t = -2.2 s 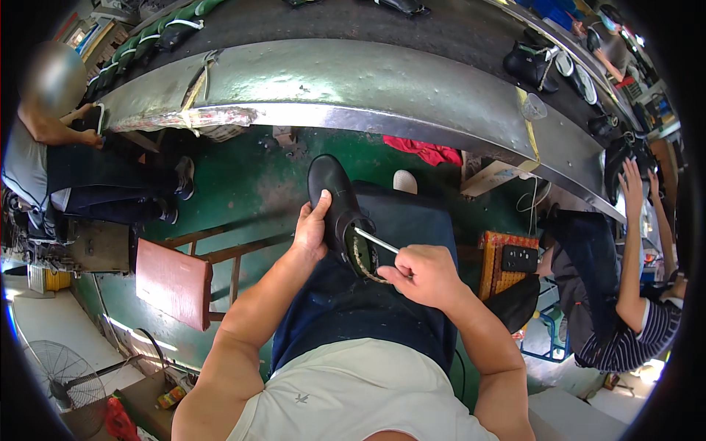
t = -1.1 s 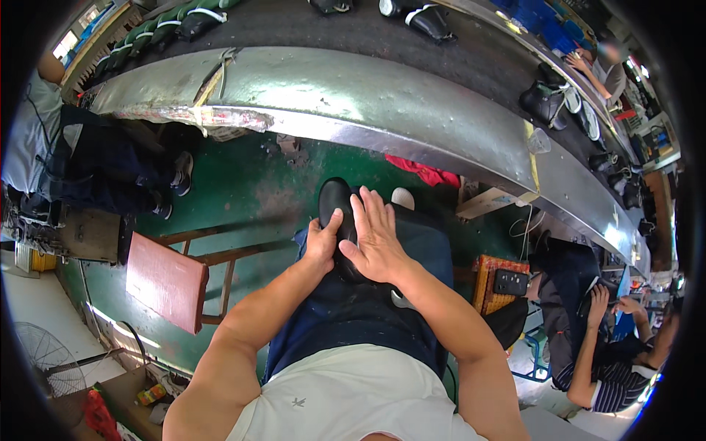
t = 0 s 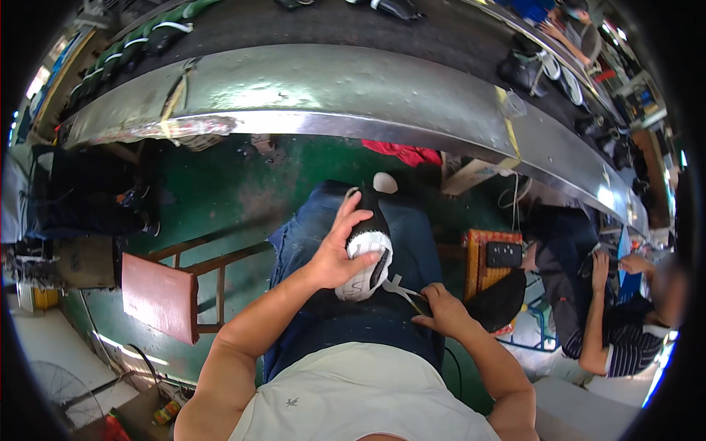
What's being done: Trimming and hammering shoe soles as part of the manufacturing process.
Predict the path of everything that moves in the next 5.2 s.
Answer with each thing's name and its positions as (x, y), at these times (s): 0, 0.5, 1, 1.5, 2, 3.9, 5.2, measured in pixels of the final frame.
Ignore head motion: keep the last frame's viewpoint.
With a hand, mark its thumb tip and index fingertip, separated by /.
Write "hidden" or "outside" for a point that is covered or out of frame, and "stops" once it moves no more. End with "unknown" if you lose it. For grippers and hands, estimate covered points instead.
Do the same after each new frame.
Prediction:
black shoe with white insole: (365, 254) (360, 255) (355, 254) (358, 252) (358, 251) (396, 253) (397, 248)
metal lasting pliers: (408, 295) (398, 277) (384, 255) (389, 247) (377, 250) (414, 283) (412, 267)
left hand: (373, 254)/(368, 213) (357, 223)/(360, 195) (354, 219)/(355, 195) (359, 220)/(360, 198) (347, 240)/(353, 204) (383, 285)/(371, 242) (386, 287)/(368, 241)
right hand: (415, 320)/(423, 291) (397, 305)/(394, 295) (381, 268)/(373, 267) (383, 266)/(376, 267) (383, 267)/(389, 258) (431, 300)/(427, 276) (433, 287)/(431, 272)

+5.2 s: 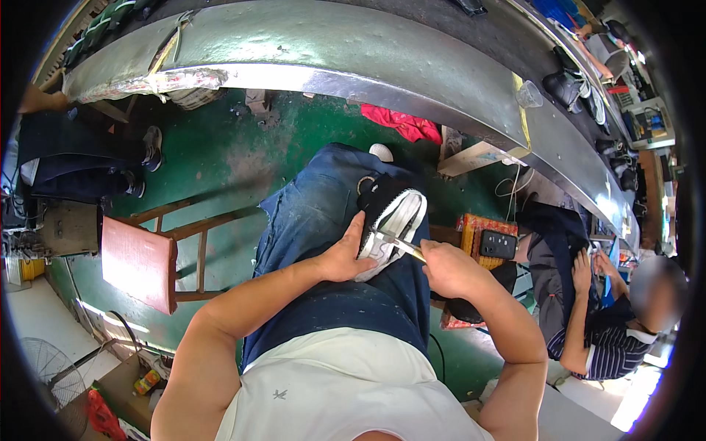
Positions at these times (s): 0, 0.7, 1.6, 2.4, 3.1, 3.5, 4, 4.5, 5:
black shoe with white insole: (389, 224) (381, 216) (387, 222) (397, 193) (391, 232) (390, 234) (387, 223) (398, 230) (396, 227)
metal lasting pliers: (406, 247) (395, 247) (405, 214) (434, 245) (420, 263) (422, 251) (412, 242) (424, 255) (417, 239)
left hand: (374, 264)/(359, 213) (351, 206)/(354, 203) (374, 237)/(377, 207) (373, 216)/(376, 170) (373, 211)/(370, 208) (373, 224)/(370, 210) (379, 235)/(372, 201) (395, 244)/(387, 196) (391, 236)/(395, 200)
right hand: (425, 270)/(424, 253) (402, 266)/(405, 245) (408, 224)/(415, 224) (435, 252)/(420, 257) (427, 288)/(424, 266) (432, 272)/(430, 258) (431, 244)/(427, 235) (433, 273)/(429, 249) (415, 258)/(413, 260)

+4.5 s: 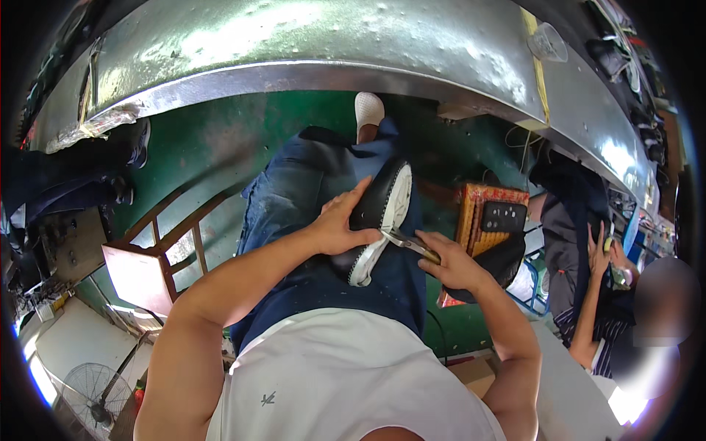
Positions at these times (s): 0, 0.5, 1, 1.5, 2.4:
black shoe with white insole: (378, 220) (374, 219) (376, 221) (375, 220) (365, 215)
metal lasting pliers: (411, 245) (404, 223) (406, 200) (398, 212) (415, 274)
left hand: (375, 238)/(365, 177) (370, 229)/(370, 188) (374, 224)/(389, 196) (374, 224)/(351, 182) (369, 221)/(346, 174)
right hand: (422, 266)/(417, 237) (402, 247)/(401, 246) (417, 216)/(415, 229) (406, 236)/(410, 236) (413, 290)/(417, 288)

